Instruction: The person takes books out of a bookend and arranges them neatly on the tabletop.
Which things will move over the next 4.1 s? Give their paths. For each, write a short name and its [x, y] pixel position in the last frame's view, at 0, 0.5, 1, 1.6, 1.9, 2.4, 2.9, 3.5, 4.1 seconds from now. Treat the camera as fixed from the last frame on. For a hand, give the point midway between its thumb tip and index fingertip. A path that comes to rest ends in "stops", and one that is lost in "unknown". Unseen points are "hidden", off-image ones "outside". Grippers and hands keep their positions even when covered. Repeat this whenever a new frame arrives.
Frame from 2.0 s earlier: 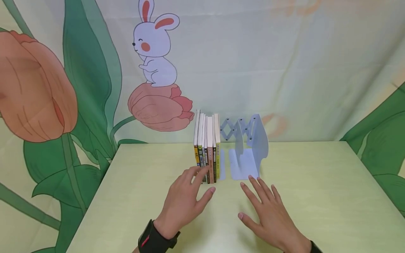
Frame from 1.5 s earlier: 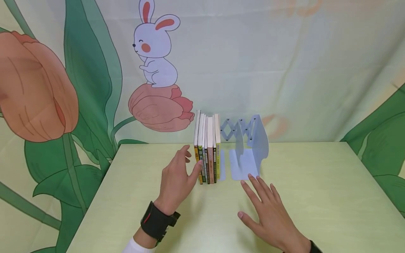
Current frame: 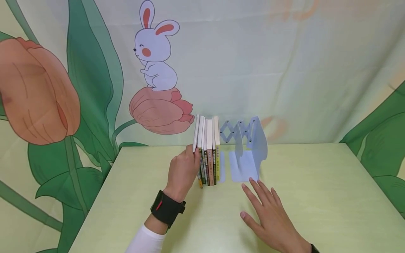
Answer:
blue geography book with Big Ben cover: [197, 150] [197, 151] [195, 153] [191, 154] [186, 155] [182, 156] [176, 155] [199, 166] [224, 177]
left hand: [193, 148] [194, 149] [191, 151] [183, 156] [177, 159] [170, 162] [162, 167] [174, 166] [198, 172]
right hand: [233, 191] [235, 190] [236, 185] [238, 179] [236, 177] [236, 173] [238, 173] [244, 169] [246, 161]

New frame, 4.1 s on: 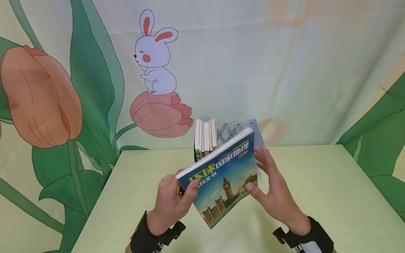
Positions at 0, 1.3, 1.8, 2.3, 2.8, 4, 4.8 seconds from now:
blue geography book with Big Ben cover: [221, 176] [242, 183] [239, 186] [236, 192] [234, 200] [234, 224] [232, 228]
left hand: [196, 172] [207, 161] [205, 163] [203, 168] [204, 175] [207, 202] [205, 205]
right hand: [244, 161] [254, 168] [250, 171] [246, 179] [246, 179] [241, 200] [242, 206]

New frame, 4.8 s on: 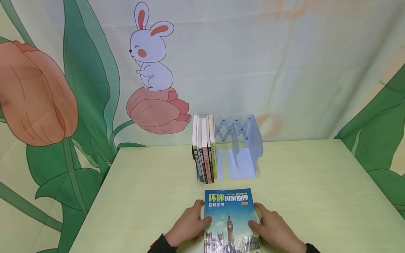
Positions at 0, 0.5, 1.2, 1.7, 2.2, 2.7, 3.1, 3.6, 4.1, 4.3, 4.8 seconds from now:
left hand: [204, 201] [206, 195] [201, 172] [189, 151] [190, 144] [191, 144] [191, 143] [191, 139] [192, 140] [191, 140] [187, 140]
right hand: [241, 202] [242, 194] [241, 182] [238, 183] [235, 186] [232, 189] [229, 190] [227, 189] [227, 185] [227, 184] [228, 179]

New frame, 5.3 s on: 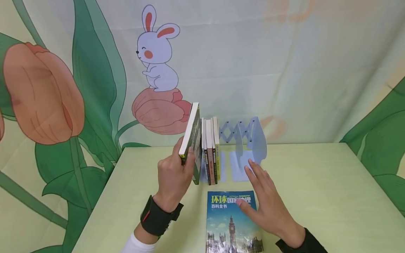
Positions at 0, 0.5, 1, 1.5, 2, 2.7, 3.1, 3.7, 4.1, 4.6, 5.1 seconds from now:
green Diary of a Wimpy Kid book: [193, 143] [191, 141] [192, 141] [202, 148] [214, 161] [220, 172] [223, 175] [225, 179] [231, 175] [234, 175] [236, 183]
left hand: [187, 142] [182, 142] [181, 148] [183, 151] [189, 152] [189, 151] [192, 151] [194, 150] [198, 151] [203, 160] [204, 164]
right hand: [233, 178] [234, 176] [236, 173] [241, 165] [242, 155] [241, 156] [239, 159] [241, 167] [246, 166] [248, 167] [247, 176]

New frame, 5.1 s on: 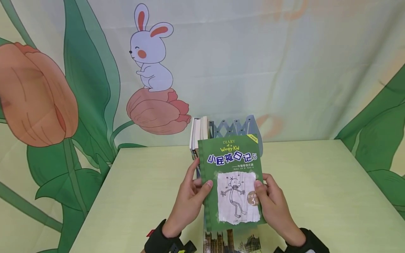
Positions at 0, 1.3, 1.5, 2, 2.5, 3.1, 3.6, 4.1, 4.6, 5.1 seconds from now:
green Diary of a Wimpy Kid book: [232, 182] [233, 213] [233, 217] [233, 224] stops
left hand: [200, 164] [206, 188] [207, 191] [206, 197] [206, 200] [205, 201] [200, 189] [194, 174] [189, 154] [188, 147]
right hand: [243, 174] [240, 195] [240, 198] [239, 203] [238, 205] [238, 204] [241, 189] [241, 179] [235, 182] [233, 189]

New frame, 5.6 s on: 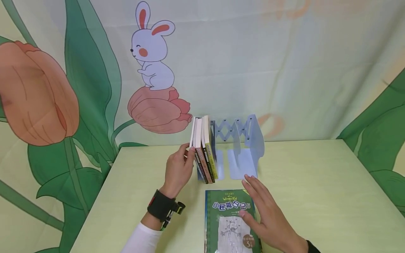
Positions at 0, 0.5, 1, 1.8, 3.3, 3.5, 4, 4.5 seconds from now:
white cartoon book with red and yellow title: [193, 149] [192, 149] [193, 148] [190, 140] [181, 132] [187, 135] [199, 145] [210, 161]
left hand: [190, 144] [190, 144] [191, 141] [186, 138] [172, 138] [172, 140] [180, 144] [185, 145]
right hand: [233, 188] [234, 187] [235, 186] [235, 186] [245, 171] [245, 170] [249, 167] [249, 164]

